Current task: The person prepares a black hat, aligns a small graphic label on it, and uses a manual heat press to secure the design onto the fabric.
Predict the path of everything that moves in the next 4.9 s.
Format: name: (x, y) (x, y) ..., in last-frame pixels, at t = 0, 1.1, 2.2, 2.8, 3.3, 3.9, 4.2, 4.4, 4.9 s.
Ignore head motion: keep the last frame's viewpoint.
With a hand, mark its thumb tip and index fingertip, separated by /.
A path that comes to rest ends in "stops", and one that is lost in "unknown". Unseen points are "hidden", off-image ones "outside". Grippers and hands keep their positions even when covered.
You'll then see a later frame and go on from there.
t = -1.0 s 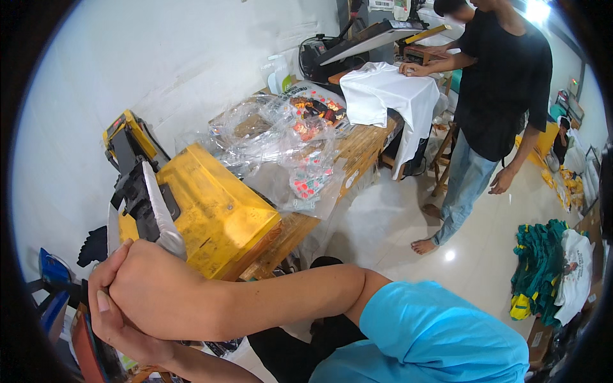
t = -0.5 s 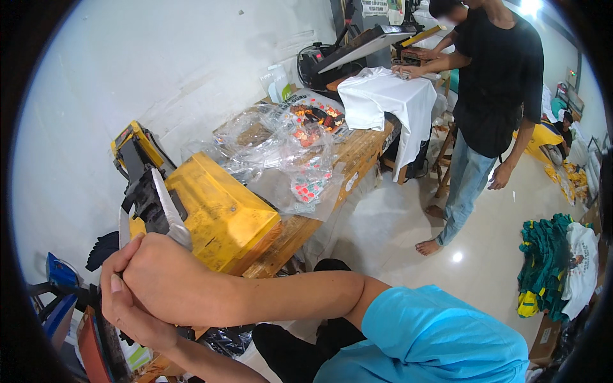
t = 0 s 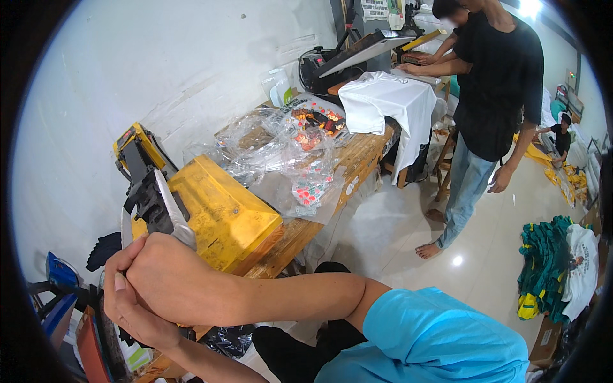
yellow heat press with wrapped lever handle: (175, 224) (175, 224) (175, 224) (177, 221) (177, 222) (177, 222) (183, 214) (181, 208) (115, 240)
left hand: (113, 277)/(134, 243) (113, 278)/(135, 244) (113, 278)/(136, 244) (115, 278)/(137, 243) (114, 278)/(138, 243) (175, 359)/(158, 351) (200, 352)/(196, 351) (202, 336)/(198, 336) (211, 331)/(208, 331)
right hand: (143, 291)/(155, 289) (146, 292)/(157, 291) (145, 292)/(156, 289) (145, 292)/(157, 289) (145, 292)/(157, 290) (148, 294)/(154, 290) (159, 281)/(162, 276) (157, 277)/(163, 275) (127, 234)/(120, 222)

